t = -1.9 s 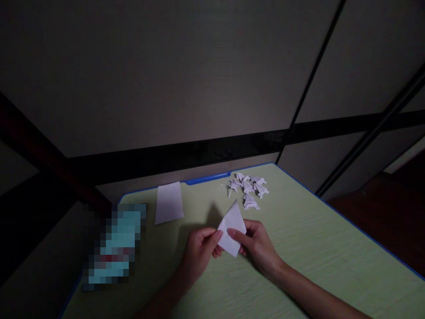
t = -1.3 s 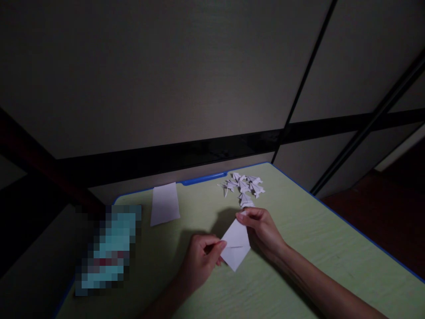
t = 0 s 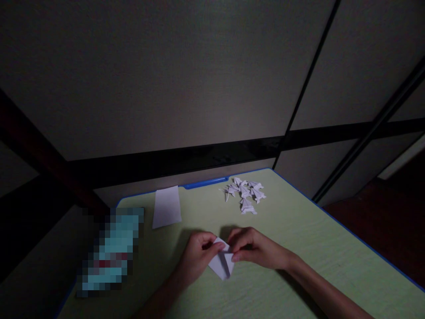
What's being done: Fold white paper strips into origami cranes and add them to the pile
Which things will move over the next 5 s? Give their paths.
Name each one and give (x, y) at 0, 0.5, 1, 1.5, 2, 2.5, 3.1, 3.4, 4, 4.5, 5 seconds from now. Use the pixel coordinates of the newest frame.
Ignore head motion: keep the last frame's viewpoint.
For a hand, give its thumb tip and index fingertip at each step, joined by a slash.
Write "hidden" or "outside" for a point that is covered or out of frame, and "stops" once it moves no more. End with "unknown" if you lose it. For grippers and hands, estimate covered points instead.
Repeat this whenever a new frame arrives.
white creased paper strip: (222, 260) (221, 252) (221, 255) (220, 254) (222, 247) (228, 246) (205, 225) (221, 236) (226, 258) (227, 271) (238, 292)
left hand: (225, 245)/(220, 252) (219, 237)/(223, 240) (224, 239)/(221, 247) (221, 237)/(218, 248) (217, 236)/(218, 247) (223, 243)/(221, 257) (200, 225)/(199, 238) (214, 233)/(214, 247) (228, 247)/(221, 252) (226, 246)/(222, 256) (227, 264)/(221, 271)
right hand: (233, 262)/(230, 267) (226, 238)/(234, 253) (225, 239)/(232, 254) (224, 239)/(227, 246) (226, 235)/(231, 243) (224, 239)/(229, 247) (240, 217)/(243, 230) (231, 231)/(232, 244) (225, 242)/(231, 253) (225, 252)/(233, 264) (233, 270)/(238, 275)

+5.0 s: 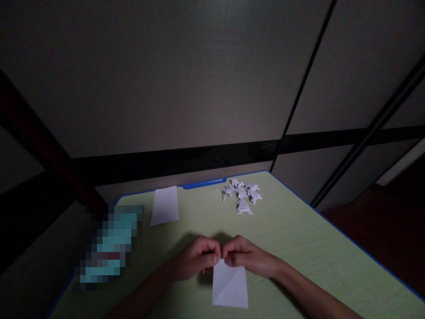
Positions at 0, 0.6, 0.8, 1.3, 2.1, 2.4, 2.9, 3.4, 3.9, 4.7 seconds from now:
white creased paper strip: (230, 284) (224, 274) (222, 274) (212, 254) (216, 262) (219, 238) (218, 235) (218, 228) (220, 229) (226, 245)
left hand: (221, 258)/(215, 265) (216, 242)/(213, 254) (228, 251)/(219, 265) (215, 232)/(211, 244) (215, 232)/(212, 241) (220, 233)/(218, 242) (215, 226)/(204, 244) (209, 222)/(204, 239) (227, 241)/(224, 250) (226, 238)/(219, 249)
right hand: (227, 264)/(231, 269) (229, 254)/(231, 257) (227, 256)/(230, 260) (235, 247)/(237, 254) (222, 241)/(229, 254) (226, 227)/(231, 241) (222, 229)/(231, 247) (214, 240)/(216, 256) (229, 224)/(233, 241) (229, 225)/(234, 237)

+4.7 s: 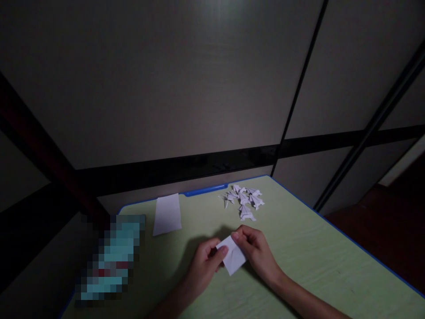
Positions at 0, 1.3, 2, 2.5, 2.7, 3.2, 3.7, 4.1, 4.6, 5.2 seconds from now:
white creased paper strip: (231, 254) (229, 247) (219, 238) (223, 234) (224, 234) (225, 244) (222, 255) (229, 262) (232, 264) (222, 248)
left hand: (231, 247)/(224, 259) (229, 247)/(227, 260) (223, 238)/(220, 248) (222, 239)/(219, 255) (223, 237)/(217, 257) (224, 243)/(221, 257) (219, 236)/(217, 255) (225, 243)/(221, 263) (226, 245)/(222, 265) (219, 237)/(211, 257)
right hand: (233, 233)/(238, 246) (231, 231)/(232, 255) (226, 236)/(228, 257) (224, 243)/(229, 259) (224, 246)/(230, 261) (228, 248)/(239, 272) (223, 258)/(237, 281) (225, 242)/(232, 266) (228, 237)/(237, 261) (222, 242)/(232, 267)

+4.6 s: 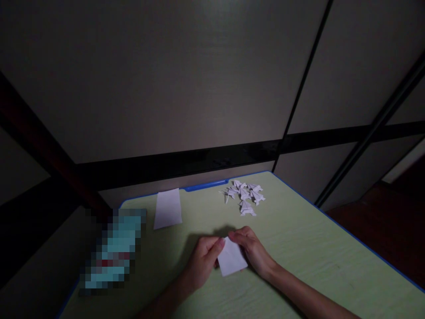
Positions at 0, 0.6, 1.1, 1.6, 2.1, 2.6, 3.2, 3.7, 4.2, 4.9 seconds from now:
white creased paper strip: (231, 257) (222, 242) (219, 237) (222, 230) (223, 230) (223, 233) (225, 238) (217, 242) (214, 242) (229, 233)
left hand: (226, 239)/(221, 259) (219, 232)/(210, 251) (215, 227)/(211, 245) (215, 227)/(211, 243) (219, 234)/(219, 243) (217, 236)/(218, 231) (216, 242)/(229, 229) (214, 227)/(212, 237) (213, 225)/(209, 225) (226, 253)/(223, 230)
right hand: (228, 232)/(236, 254) (222, 236)/(231, 261) (224, 233)/(234, 250) (229, 226)/(233, 243) (229, 227)/(226, 231) (223, 238)/(224, 238) (222, 247)/(223, 235) (220, 243)/(223, 238) (222, 251)/(222, 250) (224, 238)/(234, 244)

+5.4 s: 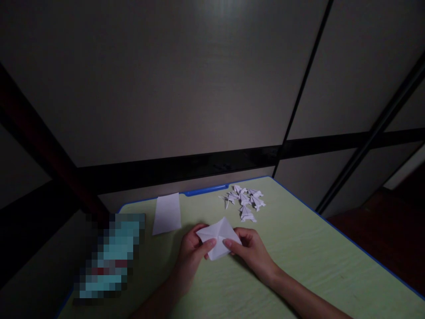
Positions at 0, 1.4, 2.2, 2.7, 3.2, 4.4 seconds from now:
white creased paper strip: (220, 239) (224, 238) (230, 262) (230, 266) (232, 266) (229, 275)
left hand: (216, 239)/(210, 230) (218, 239)/(216, 239) (222, 249)/(224, 245) (219, 245)/(222, 245) (218, 245)/(221, 240) (218, 238)/(217, 249)
right hand: (225, 241)/(234, 250) (238, 234)/(237, 212) (232, 238)/(223, 230) (233, 237)/(223, 230) (233, 234)/(225, 228) (223, 247)/(226, 249)

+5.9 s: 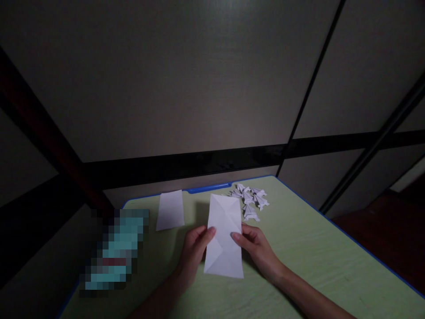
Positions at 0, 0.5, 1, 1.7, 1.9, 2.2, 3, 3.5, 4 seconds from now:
white creased paper strip: (224, 237) (228, 228) (226, 224) (227, 252) (228, 256) (226, 258) (216, 238) (225, 246) (225, 249)
left hand: (218, 230)/(218, 236) (225, 240)/(225, 243) (224, 239)/(223, 240) (223, 237)/(221, 238) (225, 239)/(223, 239) (225, 238)/(224, 235) (211, 223)/(210, 227) (223, 234)/(220, 229) (221, 233)/(219, 228)
right hand: (233, 235)/(229, 240) (236, 231)/(231, 231) (231, 244)/(226, 238) (229, 243)/(228, 246) (230, 238)/(230, 247) (230, 238)/(233, 253) (222, 260)/(228, 252) (233, 232)/(240, 242) (232, 235)/(237, 244)

